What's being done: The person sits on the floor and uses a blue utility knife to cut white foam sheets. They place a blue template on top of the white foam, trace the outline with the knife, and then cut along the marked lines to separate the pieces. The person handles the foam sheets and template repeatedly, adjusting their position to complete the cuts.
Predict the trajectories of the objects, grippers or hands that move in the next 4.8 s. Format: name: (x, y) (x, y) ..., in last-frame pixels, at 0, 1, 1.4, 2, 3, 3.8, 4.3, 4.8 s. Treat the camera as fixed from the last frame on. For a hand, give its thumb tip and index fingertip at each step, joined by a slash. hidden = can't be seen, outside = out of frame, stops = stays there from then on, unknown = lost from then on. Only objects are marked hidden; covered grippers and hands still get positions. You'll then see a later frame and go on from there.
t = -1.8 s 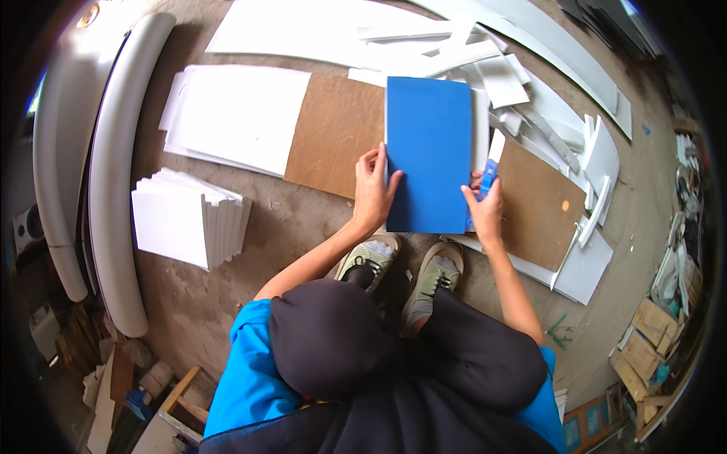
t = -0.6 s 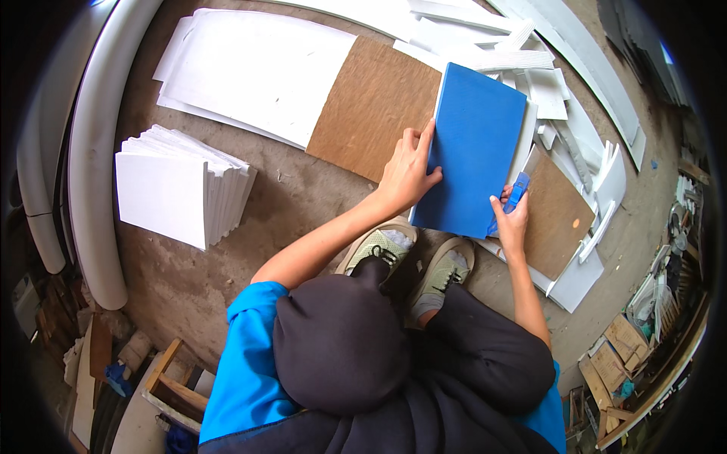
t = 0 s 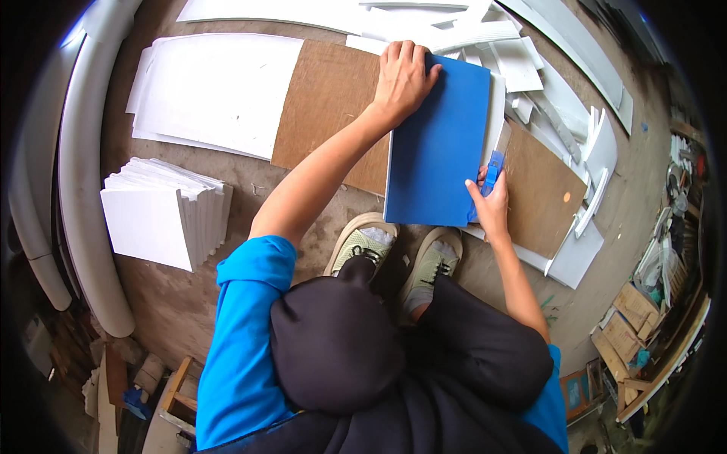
blue rectangular template: (438, 142) (428, 134) (430, 136) (481, 255) (481, 255) (481, 255) (481, 255) (437, 137)
blue utility knife: (492, 175) (482, 156) (480, 156) (666, 285) (651, 287) (641, 312) (604, 180) (502, 122)
white foam sheet: (454, 145) (445, 138) (446, 141) (503, 265) (503, 265) (503, 265) (503, 265) (456, 142)
left hand: (439, 68)/(426, 48) (394, 192)/(375, 146) (402, 199)/(385, 155) unknown
right hand: (469, 181)/(483, 171) (458, 170)/(476, 158) (461, 171)/(476, 160) (633, 327)/(628, 273) (647, 323)/(605, 283) (633, 336)/(646, 284) (596, 197)/(593, 174) (500, 129)/(503, 126)

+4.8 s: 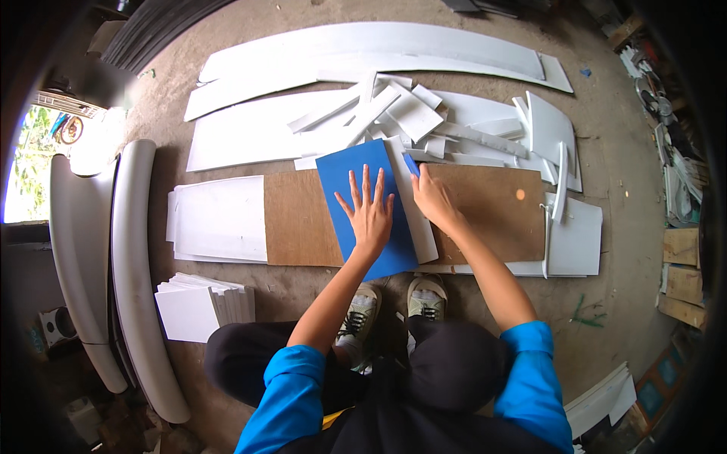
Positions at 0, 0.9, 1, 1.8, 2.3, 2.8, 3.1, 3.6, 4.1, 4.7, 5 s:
blue utility knife: (415, 170) (423, 257) (424, 258) (390, 153) (422, 254) (392, 143) (387, 151) (420, 253) (386, 145) (421, 254) (433, 246)
right hand: (412, 177)/(420, 173) (425, 267)/(432, 259) (426, 266)/(432, 259) (392, 161)/(400, 160) (423, 257)/(429, 257) (393, 148)/(402, 151) (388, 161)/(397, 159) (423, 260)/(431, 260) (387, 148)/(397, 151) (420, 255)/(427, 250) (427, 235)/(434, 237)

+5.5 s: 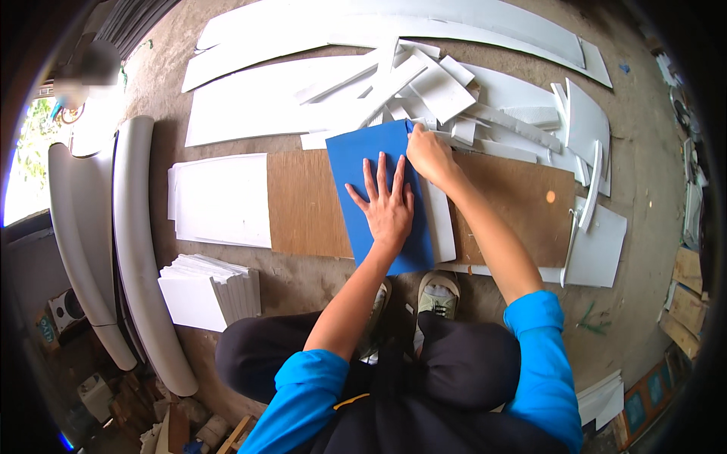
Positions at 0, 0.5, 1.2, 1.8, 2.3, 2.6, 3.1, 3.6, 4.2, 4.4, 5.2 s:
blue rectangular template: (381, 196) (382, 194) (380, 177) (373, 171) (375, 174) hidden hidden hidden (379, 174) (379, 174) hidden
blue utility knife: (411, 129) (440, 256) (442, 230) (428, 192) (431, 216) (441, 246) (434, 200) (429, 196) (437, 233) (440, 245) (429, 197)
white foam sheet: (394, 194) (396, 191) (395, 172) (387, 168) (389, 170) hidden hidden hidden (393, 172) (393, 171) hidden
left hand: (405, 189)/(402, 159) (404, 182)/(399, 157) (424, 242)/(426, 211) (416, 219)/(412, 187) (414, 211)/(414, 181) unknown
right hand: (410, 143)/(421, 137) (441, 266)/(448, 262) (443, 238)/(451, 238) (429, 201)/(437, 203) (436, 228)/(440, 226) (444, 255)/(450, 256) (435, 209)/(444, 212) (428, 205)/(436, 208) (442, 247)/(445, 245) (443, 256)/(448, 256) (428, 206)/(437, 208)

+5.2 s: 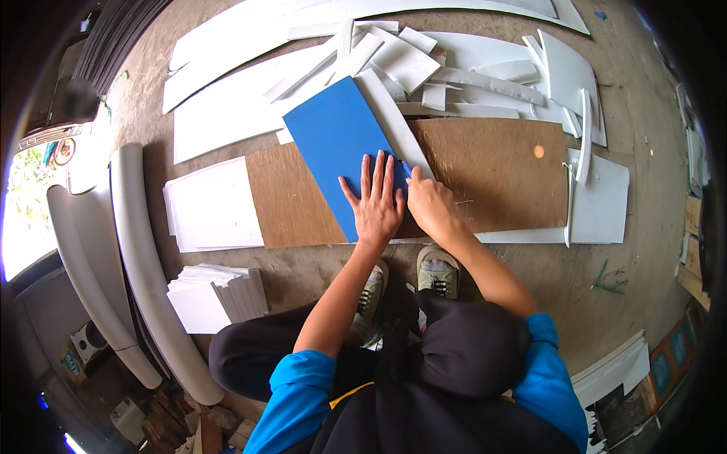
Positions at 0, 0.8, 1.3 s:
blue utility knife: (408, 173) (425, 209) (454, 189)
right hand: (408, 182)/(418, 182) (433, 221)/(435, 219) (451, 192)/(460, 191)

